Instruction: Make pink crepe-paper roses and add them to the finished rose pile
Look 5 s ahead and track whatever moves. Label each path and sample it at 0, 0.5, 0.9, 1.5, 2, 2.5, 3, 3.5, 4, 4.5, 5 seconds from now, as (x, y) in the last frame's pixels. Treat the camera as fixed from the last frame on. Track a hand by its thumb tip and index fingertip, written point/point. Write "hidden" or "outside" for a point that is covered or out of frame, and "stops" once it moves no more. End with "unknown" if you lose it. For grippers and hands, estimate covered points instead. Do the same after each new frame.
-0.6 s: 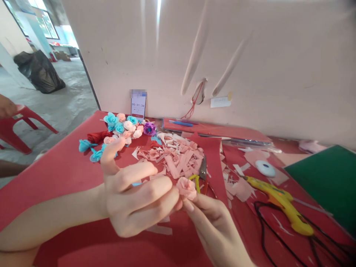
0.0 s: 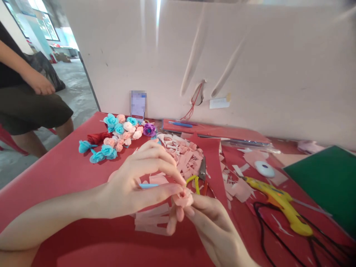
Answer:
pink crepe-paper rose on wire stem: (183, 197) (180, 190) (194, 184) (188, 184) (184, 183) (187, 180) (184, 177) (168, 174) (157, 183) stops
left hand: (180, 181)/(183, 191) (177, 180)/(170, 186) (183, 190)/(190, 195) (185, 192)/(191, 196) (184, 191)/(185, 195) (187, 189)/(188, 192) (184, 185)/(180, 192) (140, 173)/(143, 176) (136, 180)/(135, 180) (137, 181)/(135, 182) (134, 174)/(133, 179)
right hand: (184, 202)/(171, 221) (178, 199)/(164, 207) (187, 194)/(176, 204) (181, 193)/(171, 206) (181, 195)/(171, 204) (188, 192)/(182, 209) (181, 187)/(172, 200) (168, 181)/(166, 193) (158, 187)/(156, 196) stops

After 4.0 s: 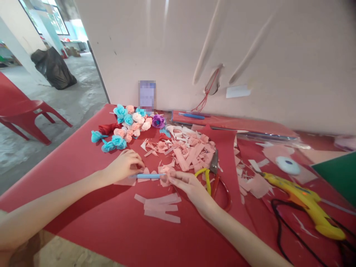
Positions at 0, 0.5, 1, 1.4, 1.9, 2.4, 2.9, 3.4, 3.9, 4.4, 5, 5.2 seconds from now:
pink crepe-paper rose on wire stem: (166, 173) (166, 173) (167, 173) (168, 170) (217, 206) (222, 183) (224, 173) (213, 186) (209, 198) (212, 203) (222, 198) (223, 192)
pink crepe-paper petal: hidden (143, 171) (144, 169) (144, 159) (202, 172) (200, 169) (211, 174) (207, 186) (204, 196) (205, 199) (215, 191) (215, 187)
left hand: (145, 169)/(144, 170) (146, 170)/(144, 171) (143, 164)/(142, 168) (141, 154)/(142, 156) (188, 166)/(188, 164) (204, 173)/(199, 170) (177, 149)/(183, 158) (199, 174)/(224, 197) (195, 196)/(216, 204) (205, 189)/(213, 200) (199, 173)/(208, 152) (203, 175)/(214, 180)
right hand: (167, 177)/(165, 185) (167, 177)/(164, 184) (167, 178)/(164, 186) (171, 176)/(167, 187) (208, 186)/(195, 188) (211, 179)/(196, 192) (210, 181)/(198, 181) (210, 195)/(200, 215) (205, 198)/(195, 214) (207, 192)/(186, 195) (213, 192)/(195, 193) (210, 185)/(196, 196)

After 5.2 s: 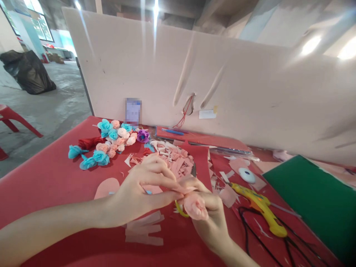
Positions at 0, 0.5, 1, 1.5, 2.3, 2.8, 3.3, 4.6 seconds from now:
pink crepe-paper rose on wire stem: (196, 207) (196, 210) (189, 202) (181, 185) (181, 179) (181, 184) (182, 184) (161, 199)
left hand: (181, 192)/(189, 196) (178, 200)/(195, 212) (177, 196)/(192, 206) (179, 189)/(182, 202) (180, 184)/(181, 194) (180, 190)/(179, 194) (182, 193)/(182, 196) (161, 205)/(169, 207)
right hand: (187, 201)/(176, 213) (186, 199)/(174, 213) (180, 193)/(178, 186) (176, 189)/(171, 185) (178, 187)/(179, 194) (174, 193)/(175, 190) (179, 193)/(181, 198) (182, 211)/(175, 219)

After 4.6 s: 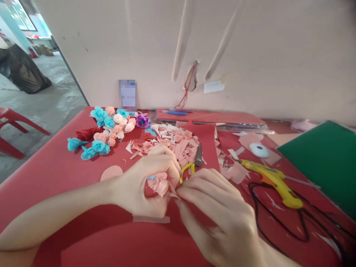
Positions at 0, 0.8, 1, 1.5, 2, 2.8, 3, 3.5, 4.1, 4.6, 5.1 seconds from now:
pink crepe-paper rose on wire stem: (160, 184) (162, 182) (163, 181) (161, 179) (159, 184) (162, 188) (161, 185) (159, 180) (182, 161) (179, 163) (184, 170)
left hand: (161, 190)/(169, 192) (166, 189)/(178, 184) (164, 188)/(183, 182) (163, 189)/(181, 181) (158, 194)/(181, 192) (162, 200)/(183, 194) (163, 192)/(183, 184) (163, 191)/(183, 176) (172, 165)/(176, 158) (169, 163)/(170, 170) (179, 172)/(177, 175)
right hand: (184, 194)/(176, 203) (186, 191)/(179, 201) (186, 187)/(180, 195) (186, 185)/(179, 193) (183, 189)/(175, 200) (183, 192)/(180, 209) (184, 191)/(175, 199) (184, 189)/(173, 192) (183, 175)/(176, 190) (185, 172)/(185, 198) (176, 180)/(174, 197)

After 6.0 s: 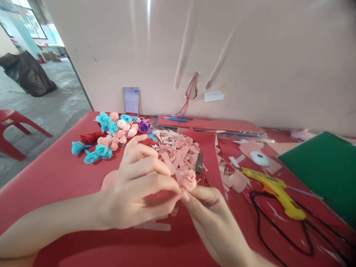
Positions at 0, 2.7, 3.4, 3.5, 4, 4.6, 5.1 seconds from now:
pink crepe-paper rose on wire stem: (187, 179) (181, 189) (178, 191) (178, 191) (180, 190) (189, 186) (184, 184)
left hand: (177, 184)/(177, 191) (174, 185)/(171, 198) (170, 185)/(168, 200) (171, 184)/(169, 199) (166, 189)/(168, 203) (181, 181)/(171, 193) (175, 185)/(172, 192)
right hand: (177, 191)/(169, 206) (178, 199)/(175, 228) (173, 200)/(178, 236) (174, 201)/(178, 237) (181, 199)/(180, 222) (178, 195)/(177, 215) (177, 195)/(180, 215)

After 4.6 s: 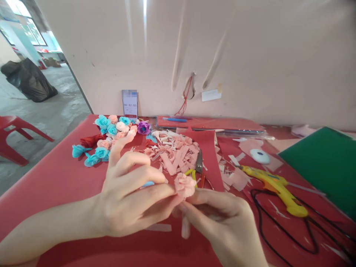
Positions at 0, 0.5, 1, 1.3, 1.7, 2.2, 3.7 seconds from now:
pink crepe-paper rose on wire stem: (185, 185) (180, 184) (182, 182) (183, 179) (181, 182) (185, 177) (183, 186)
left hand: (177, 181)/(167, 193) (171, 185)/(169, 192) (164, 180)/(162, 191) (176, 182)/(166, 190) (170, 177)/(164, 189) (171, 183)/(168, 189) (164, 186)/(186, 177)
right hand: (175, 195)/(174, 214) (173, 195)/(177, 214) (170, 201)/(175, 212) (170, 207)/(179, 211) (169, 210)/(176, 216) (178, 195)/(180, 208) (176, 195)/(165, 210)

